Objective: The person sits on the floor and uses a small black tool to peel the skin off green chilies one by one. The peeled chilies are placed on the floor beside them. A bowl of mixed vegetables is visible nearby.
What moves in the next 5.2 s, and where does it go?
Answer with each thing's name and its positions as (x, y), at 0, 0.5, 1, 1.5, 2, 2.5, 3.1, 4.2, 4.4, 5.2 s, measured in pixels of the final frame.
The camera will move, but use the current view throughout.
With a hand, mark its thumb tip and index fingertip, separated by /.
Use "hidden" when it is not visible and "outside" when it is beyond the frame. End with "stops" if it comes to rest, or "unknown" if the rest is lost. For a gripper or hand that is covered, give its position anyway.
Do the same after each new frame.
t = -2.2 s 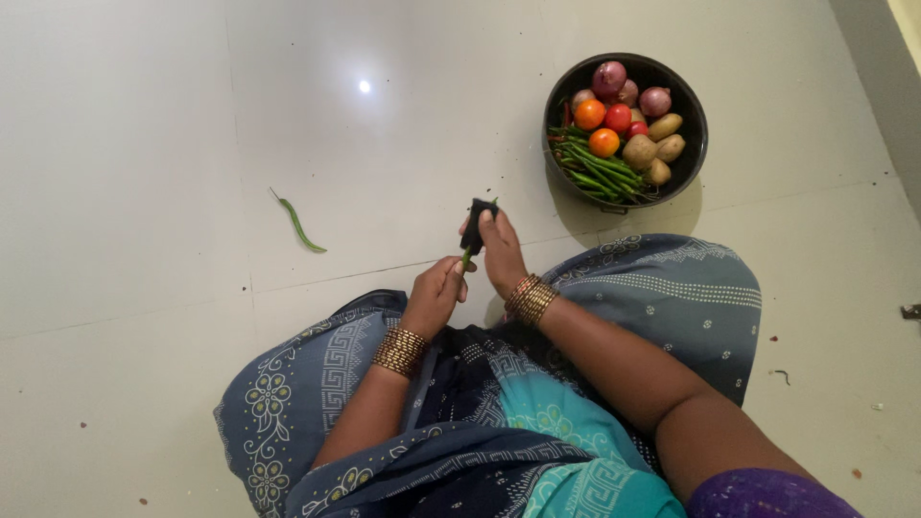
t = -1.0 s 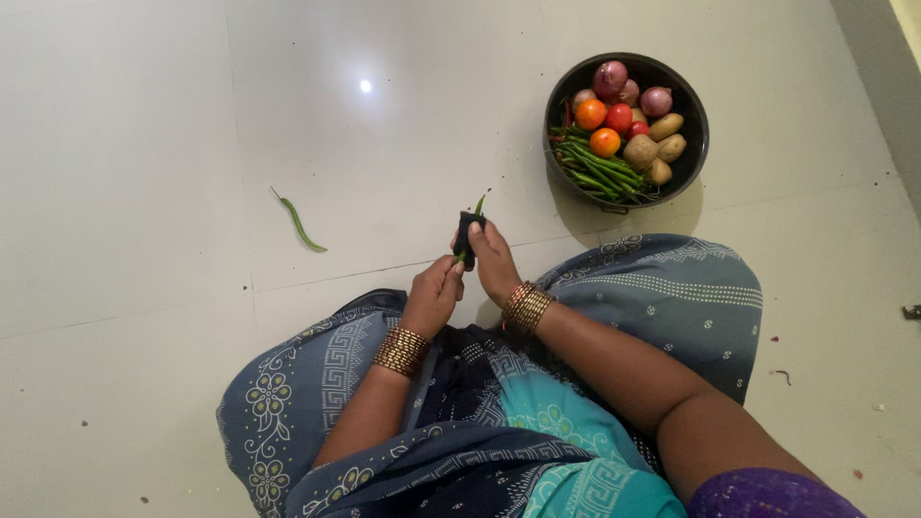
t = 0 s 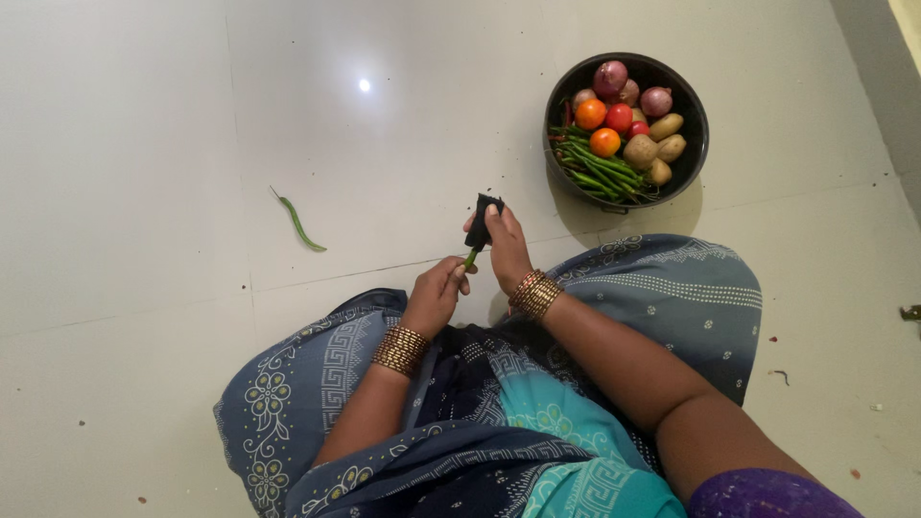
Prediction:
small black scrub pad: (482, 220) (476, 226) (465, 239) (468, 236) (480, 222) (475, 226) (471, 229) (464, 238) (480, 220) (470, 244)
green chili: (473, 252) (470, 252) (462, 249) (463, 249) (470, 249) (470, 248) (468, 251) (466, 248) (470, 248) (427, 264)
left hand: (462, 266)/(473, 270) (461, 263)/(472, 268) (454, 260)/(463, 264) (456, 262)/(465, 269) (464, 265)/(473, 266) (466, 270)/(473, 274) (460, 266)/(474, 271) (461, 267)/(471, 269) (464, 268)/(473, 266) (449, 258)/(452, 241)
right hand: (493, 205)/(475, 220) (490, 210)/(470, 226) (476, 225)/(460, 239) (479, 222)/(461, 233) (492, 209)/(474, 222) (488, 213)/(470, 226) (481, 216)/(465, 228) (474, 228)/(457, 241) (492, 207)/(474, 219) (482, 225)/(462, 236)

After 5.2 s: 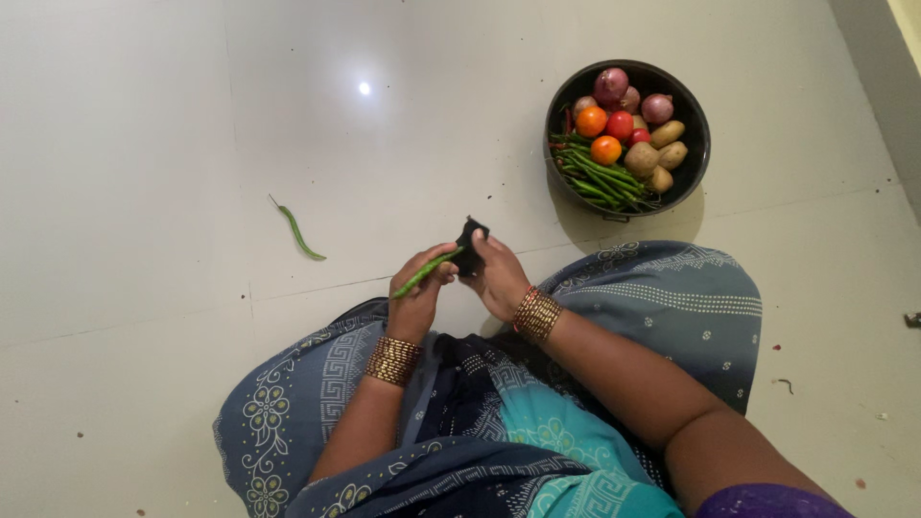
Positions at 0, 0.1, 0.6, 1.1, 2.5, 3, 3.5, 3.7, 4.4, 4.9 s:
green chili: (427, 269) (419, 261) (445, 236) (456, 235) (478, 239) (468, 233) (466, 230) (473, 235) (478, 232) (465, 226)
left hand: (449, 263)/(452, 246) (439, 257)/(445, 249) (444, 260)/(451, 268) (453, 261)/(452, 268) (470, 283)/(457, 285) (465, 282)/(450, 285) (469, 283)/(451, 285) (470, 287)/(452, 288) (470, 280)/(458, 285) (459, 273)/(460, 283)
right hand: (482, 230)/(462, 241) (495, 220)/(475, 231) (481, 219)/(459, 216) (480, 221)/(453, 216) (484, 222)/(463, 237) (467, 241)/(452, 253) (468, 238)/(451, 255) (478, 226)/(460, 242) (480, 220)/(460, 237) (463, 236)/(449, 253)

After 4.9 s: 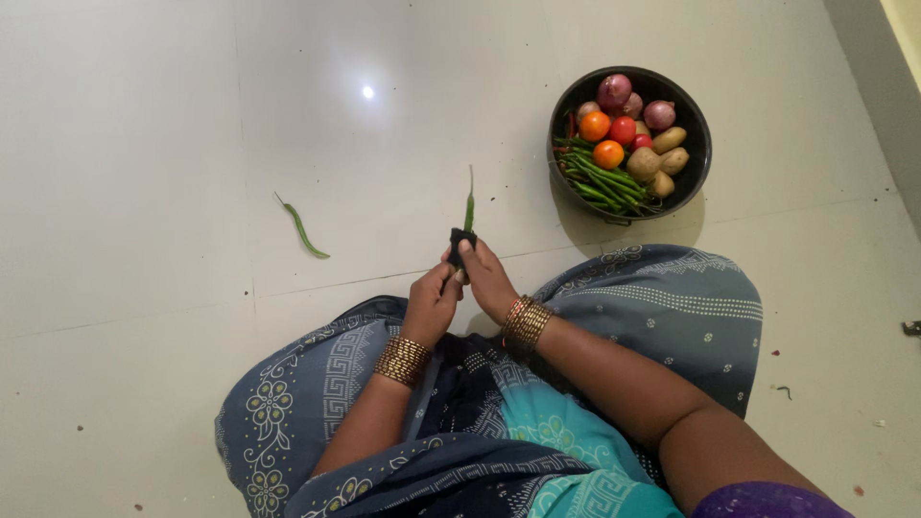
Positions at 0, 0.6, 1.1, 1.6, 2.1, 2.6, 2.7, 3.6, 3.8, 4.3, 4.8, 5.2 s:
small black scrub pad: (460, 249) (467, 242) (479, 233) (478, 231) (461, 247) (466, 244) (462, 249) (478, 233) (478, 231) (479, 231) (464, 244) (478, 234)
green chili: (468, 229) (474, 235) (476, 249) (476, 249) (468, 236) (470, 241) (469, 237) (475, 250) (474, 251) (476, 252) (473, 234) (476, 247)
right hand: (465, 239)/(451, 255) (474, 233)/(458, 246) (491, 217)/(470, 232) (493, 213)/(469, 231) (470, 236)/(452, 254) (476, 233)/(456, 251) (471, 237)/(453, 253) (489, 219)/(469, 235) (492, 219)/(471, 233) (490, 219)/(471, 234) (470, 239)/(455, 249) (488, 222)/(470, 232)

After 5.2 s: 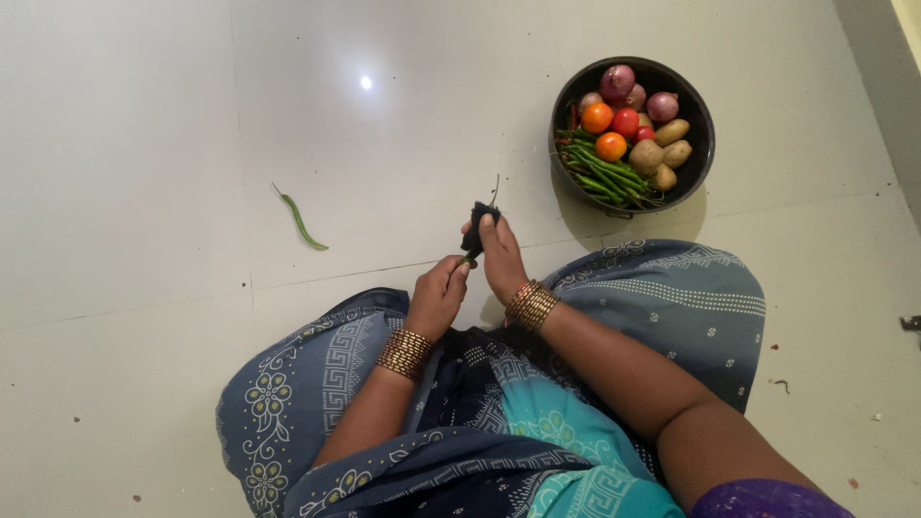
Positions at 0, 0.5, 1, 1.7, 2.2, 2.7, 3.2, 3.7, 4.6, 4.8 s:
small black scrub pad: (478, 229) (481, 226) (468, 239) (470, 240) (463, 242) (468, 239) (494, 231) (461, 240) (472, 222) (456, 234)
green chili: (476, 242) (478, 243) (469, 237) (471, 238) (468, 230) (471, 238) (481, 265) (468, 232) (470, 247) (463, 230)
left hand: (466, 266)/(471, 267) (467, 267)/(475, 269) (461, 266)/(467, 268) (464, 269)/(469, 276) (456, 264)/(461, 276) (461, 263)/(466, 279) (471, 276)/(477, 293) (456, 258)/(466, 280) (468, 268)/(471, 271) (460, 268)/(461, 267)
right hand: (488, 217)/(470, 228) (492, 212)/(474, 225) (477, 226)/(459, 242) (482, 223)/(461, 242) (470, 229)/(451, 248) (481, 223)/(461, 239) (509, 215)/(485, 225) (472, 228)/(450, 247) (480, 212)/(464, 228) (465, 226)/(450, 239)

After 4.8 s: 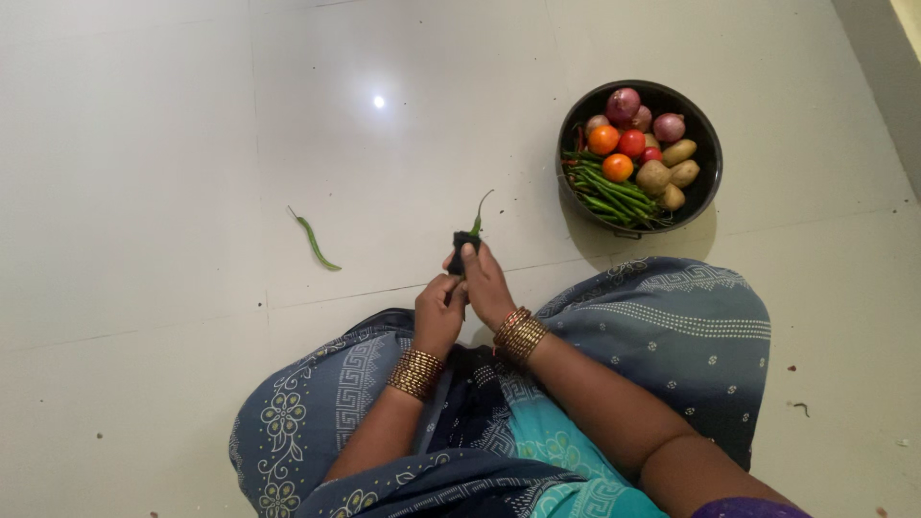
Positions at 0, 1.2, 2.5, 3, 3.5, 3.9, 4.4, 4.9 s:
small black scrub pad: (462, 252) (478, 241) (480, 241) (471, 248) (464, 251) (476, 250) (486, 247) (471, 254)
green chili: (469, 248) (476, 267) (479, 263) (474, 256) (470, 237) (477, 256) (483, 270) (474, 263)
left hand: (467, 285)/(468, 284) (476, 287)/(473, 290) (473, 283)/(477, 287) (465, 277)/(473, 288) (461, 274)/(463, 284) (474, 285)/(472, 286) (477, 286)/(483, 299) (466, 281)/(475, 296)
right hand: (471, 244)/(457, 256) (490, 230)/(470, 248) (491, 230)/(472, 244) (479, 238)/(462, 250) (471, 246)/(452, 259) (489, 233)/(465, 251) (500, 229)/(473, 245) (484, 240)/(460, 259)

